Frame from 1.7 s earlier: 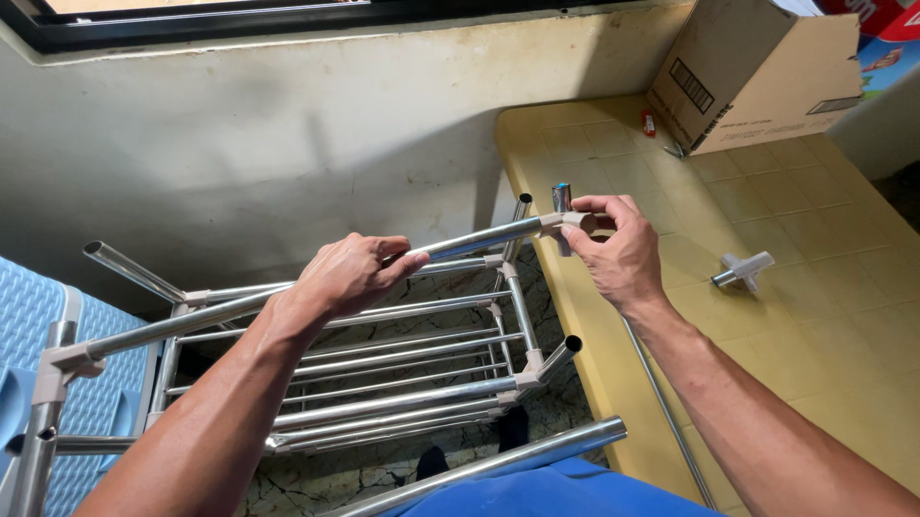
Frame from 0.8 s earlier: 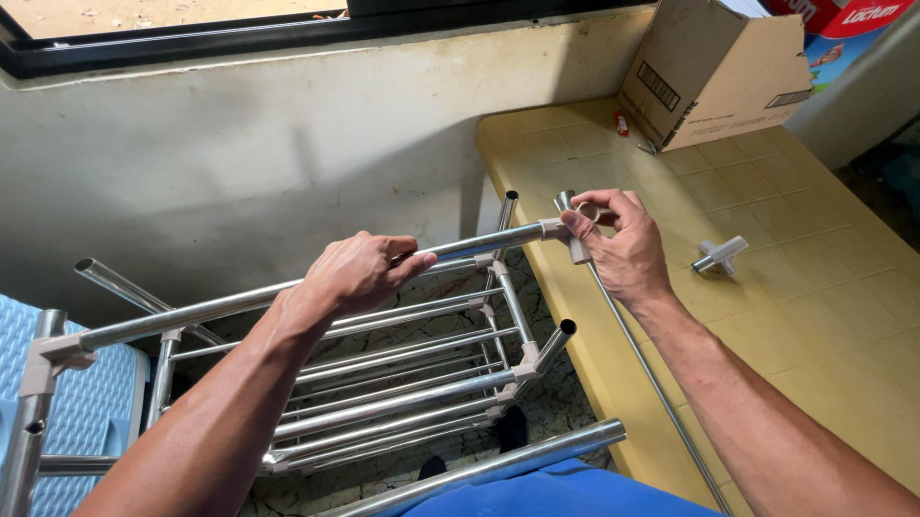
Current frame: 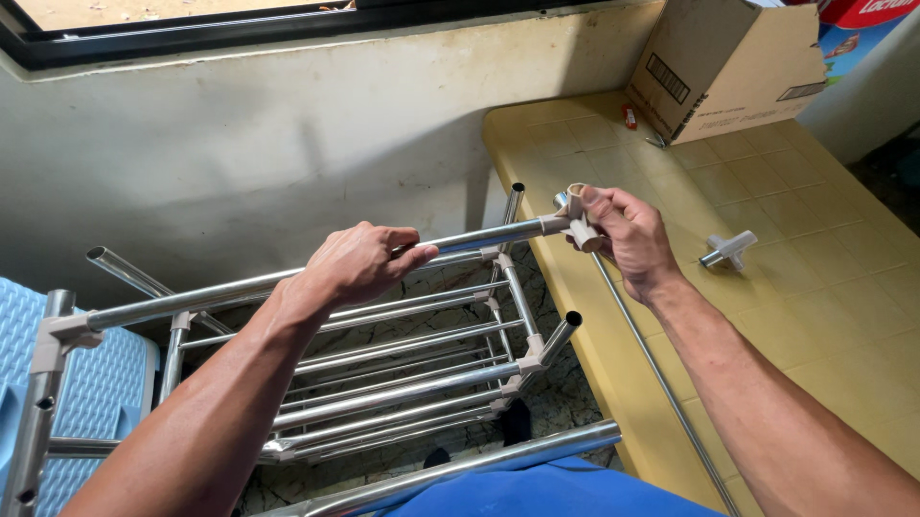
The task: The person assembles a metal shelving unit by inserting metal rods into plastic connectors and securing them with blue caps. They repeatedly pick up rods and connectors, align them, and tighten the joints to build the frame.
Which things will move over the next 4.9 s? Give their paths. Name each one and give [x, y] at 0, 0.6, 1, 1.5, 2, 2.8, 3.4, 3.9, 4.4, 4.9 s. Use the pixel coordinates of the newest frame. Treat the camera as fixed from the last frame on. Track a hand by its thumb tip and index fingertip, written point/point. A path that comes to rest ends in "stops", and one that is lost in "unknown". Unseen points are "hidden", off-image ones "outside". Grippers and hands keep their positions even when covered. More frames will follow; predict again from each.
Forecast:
beige plastic connector with blue-capped metal stub: [574, 223] [565, 213] [554, 213] [553, 212] [558, 196] [565, 171] [565, 193] [567, 199] [569, 192] [570, 191]
long steel tube: [323, 273] [318, 270] [314, 274] [320, 269] [336, 266] [345, 245] [339, 262] stops
steel tube frame section with perforated crossbar: [34, 431] [35, 428] [36, 430] [48, 430] [75, 457] [110, 423] [92, 454] [84, 452] stops
beige plastic connector with blue-capped metal stub: [59, 335] [60, 331] [61, 335] [68, 326] [82, 346] [114, 325] [100, 344] [94, 342] [93, 349] [96, 350]
left hand: [435, 250]/[415, 260] [433, 244]/[412, 257] [435, 247]/[415, 259] [440, 242]/[419, 254] [449, 234]/[426, 248] [451, 210]/[429, 232] [455, 224]/[431, 243] stops
right hand: [591, 195]/[577, 202] [579, 238]/[573, 190] [577, 221]/[562, 203] [582, 195]/[562, 185] [565, 177]/[551, 195] [586, 203]/[567, 153] [565, 177]/[570, 205] [563, 163]/[566, 199] [589, 162]/[571, 193] [590, 146]/[569, 192]

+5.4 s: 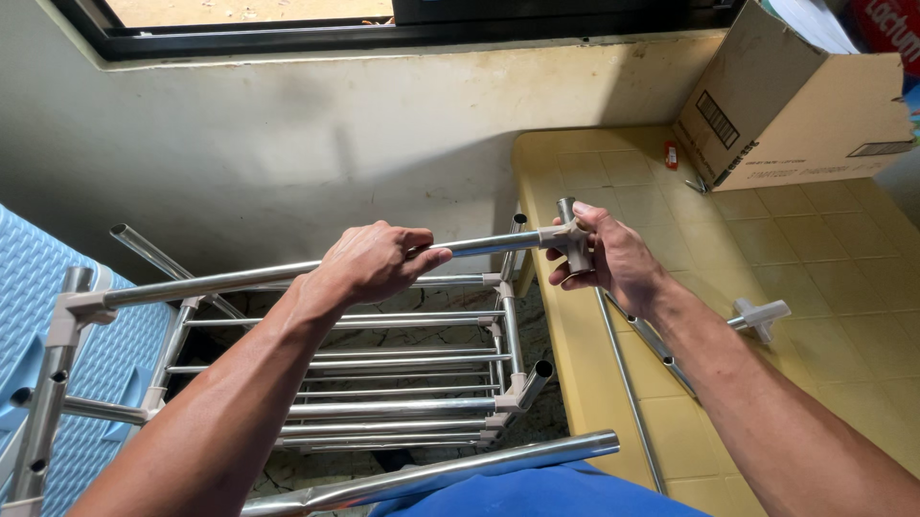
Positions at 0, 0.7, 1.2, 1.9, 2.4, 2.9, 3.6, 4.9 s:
beige plastic connector with blue-capped metal stub: [569, 237] [578, 242] [574, 243] [579, 236] [584, 237] [592, 241] [594, 246] [587, 250]
steel tube frame section with perforated crossbar: [46, 409] [37, 393] [33, 403] [42, 408] [50, 403] [62, 390] [65, 395] [42, 369]
beige plastic connector with blue-capped metal stub: [76, 309] [70, 285] [63, 295] [69, 302] [81, 296] [95, 286] [95, 291] [67, 262]
right hand: [586, 203]/[555, 228] [588, 210]/[568, 209] [584, 213]/[566, 201] [556, 239]/[559, 216] [561, 237]/[562, 221] [568, 240]/[570, 228] [573, 266]/[577, 212] [583, 234]/[581, 212]

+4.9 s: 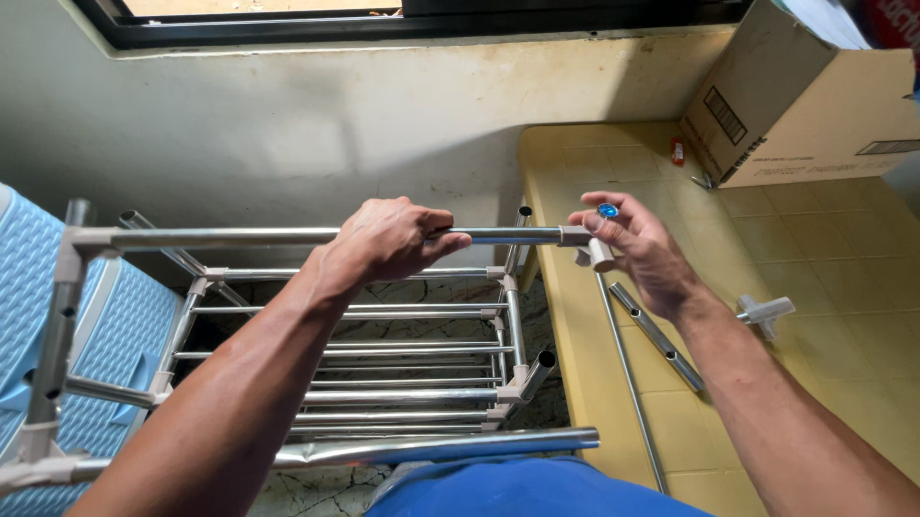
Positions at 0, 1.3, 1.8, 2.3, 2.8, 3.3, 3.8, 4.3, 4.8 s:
beige plastic connector with blue-capped metal stub: [594, 240] [736, 236] [741, 272] [775, 254] [761, 252] [732, 265] [716, 286] [712, 287] [707, 295]
long steel tube: [338, 237] [508, 204] [533, 222] [532, 222] [523, 251] [523, 258] [523, 266] [521, 268] [527, 273]
steel tube frame section with perforated crossbar: [55, 348] [251, 253] [293, 238] [284, 306] [280, 359] [298, 362] [318, 346] stops
beige plastic connector with blue-capped metal stub: [79, 243] [291, 161] [339, 164] [301, 192] [288, 251] [317, 249] [344, 245] stops
left hand: [470, 240]/[436, 248] [354, 235]/[328, 195] [221, 204]/[222, 200] [301, 310]/[316, 314] [287, 257]/[316, 269] [312, 249]/[333, 276] [331, 254]/[358, 271] [331, 256]/[358, 271] [341, 252]/[358, 280]
right hand: [591, 223]/[588, 201] [635, 247]/[639, 251] [653, 274]/[655, 273] [673, 263]/[679, 250] [669, 273]/[668, 265] [641, 284]/[639, 269] [623, 291]/[624, 284] [620, 294]/[622, 285] [593, 297]/[601, 281]

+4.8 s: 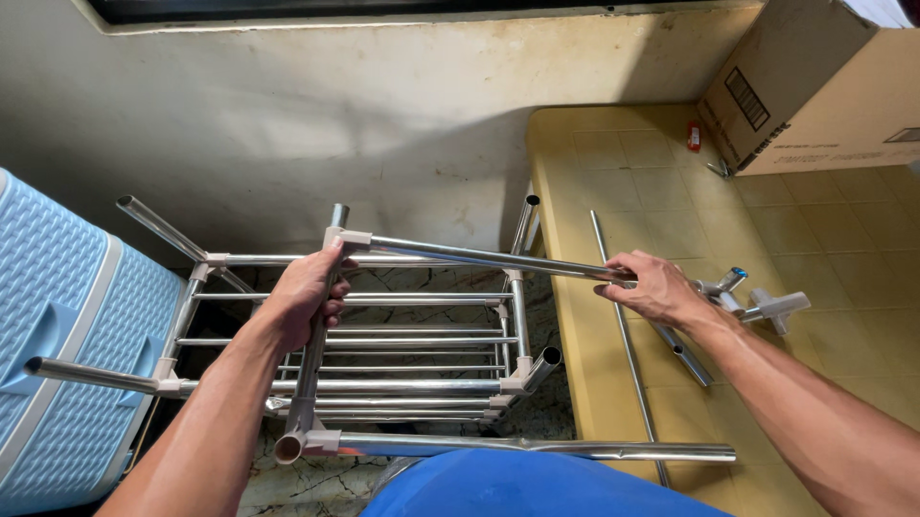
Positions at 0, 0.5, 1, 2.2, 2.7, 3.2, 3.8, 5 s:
beige plastic connector with blue-capped metal stub: [722, 292] [724, 288] [719, 285] [738, 274] [751, 284] [706, 313] hidden hidden
long steel tube: [532, 264] [534, 264] [522, 270] [536, 268] [549, 275] [518, 265] [513, 267] [500, 252]
steel tube frame section with perforated crossbar: [315, 342] [314, 342] [300, 353] [337, 342] [353, 308] [329, 310] [329, 321] [278, 314]
beige plastic connector with blue-capped metal stub: [342, 238] [341, 239] [331, 256] [349, 257] [362, 269] [330, 272] [331, 268] [308, 212]
left hand: [336, 240]/[354, 269] [333, 238]/[354, 267] [325, 251]/[344, 285] [386, 266]/[333, 240] [560, 277]/[543, 276] [528, 266]/[513, 268] [539, 269]/[525, 272] [295, 240]/[323, 257]
right hand: [600, 291]/[609, 274] [712, 273]/[757, 260] [716, 269]/[724, 276] [712, 267]/[729, 259] [753, 275]/[759, 271] [691, 306]/[718, 303] [652, 251]/[659, 234] [439, 236]/[458, 262]

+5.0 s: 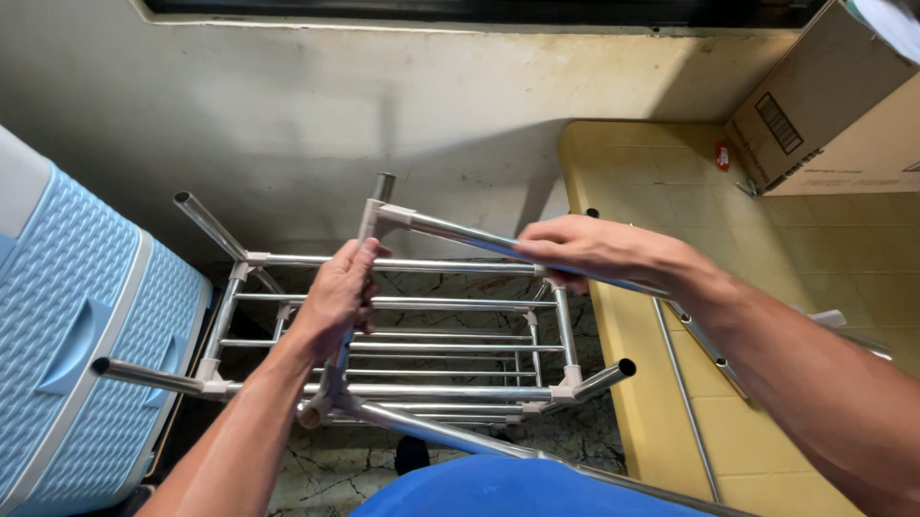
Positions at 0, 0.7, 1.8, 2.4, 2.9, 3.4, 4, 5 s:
long steel tube: [582, 264] [509, 295] [528, 288] [550, 286] [582, 281] [628, 299] [760, 376] [799, 389]
steel tube frame section with perforated crossbar: [348, 316] [288, 344] [294, 340] [306, 342] [324, 348] [282, 324] [389, 330] [440, 345]
beige plastic connector with blue-capped metal stub: [382, 214] [320, 241] [325, 241] [339, 244] [352, 248] [307, 222] [430, 239] [475, 251]
left hand: [372, 241]/[390, 259] [319, 218]/[327, 246] [315, 215]/[335, 241] [331, 218]/[352, 244] [346, 226]/[368, 252] [292, 205]/[323, 233] [423, 230]/[438, 245] [474, 241]/[471, 260]
right hand: [525, 246]/[533, 272] [354, 247]/[369, 278] [346, 263]/[363, 249] [360, 262]/[364, 248] [363, 251]/[394, 269] [445, 235]/[467, 261] [610, 261]/[618, 265] [680, 297]/[692, 274]

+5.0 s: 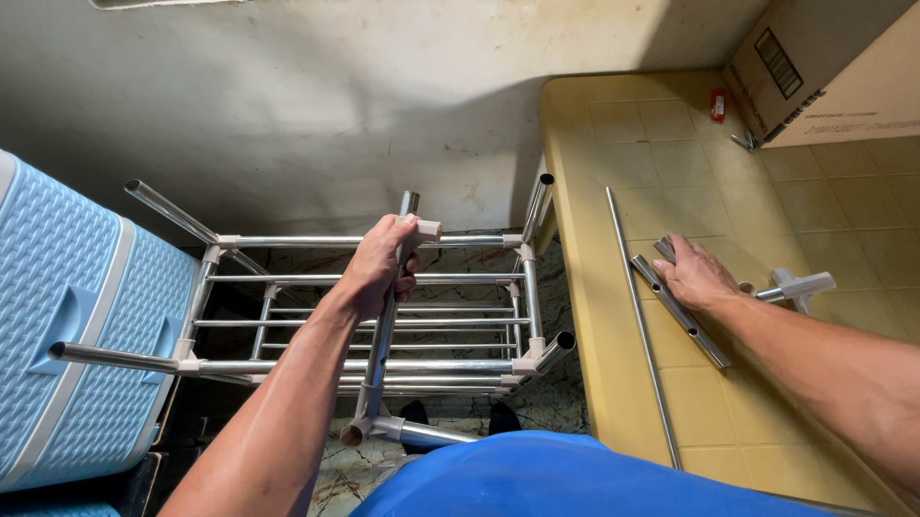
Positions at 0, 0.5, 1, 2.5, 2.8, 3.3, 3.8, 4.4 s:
long steel tube: [769, 352] [745, 347] [671, 343] stops
steel tube frame section with perforated crossbar: [384, 325] [382, 330] [380, 329] [379, 341] [374, 344] [377, 336] [391, 334] [389, 326]
beige plastic connector with blue-capped metal stub: [415, 227] [414, 230] [419, 228] [414, 207] [405, 203] [411, 191] [435, 181] [430, 179]
left hand: [412, 216]/[413, 237] [410, 215]/[415, 235] [413, 218]/[416, 222] [414, 246]/[418, 281] [414, 242]/[423, 265] [415, 234]/[416, 268] [432, 228]/[429, 261] [428, 226]/[426, 260]
right hand: [656, 260]/[672, 233] [649, 259]/[678, 232] [450, 191]/[456, 211] [393, 202]/[398, 202] [402, 174]/[394, 188] [427, 148]/[404, 184] [455, 125]/[420, 157] [449, 133]/[413, 163]

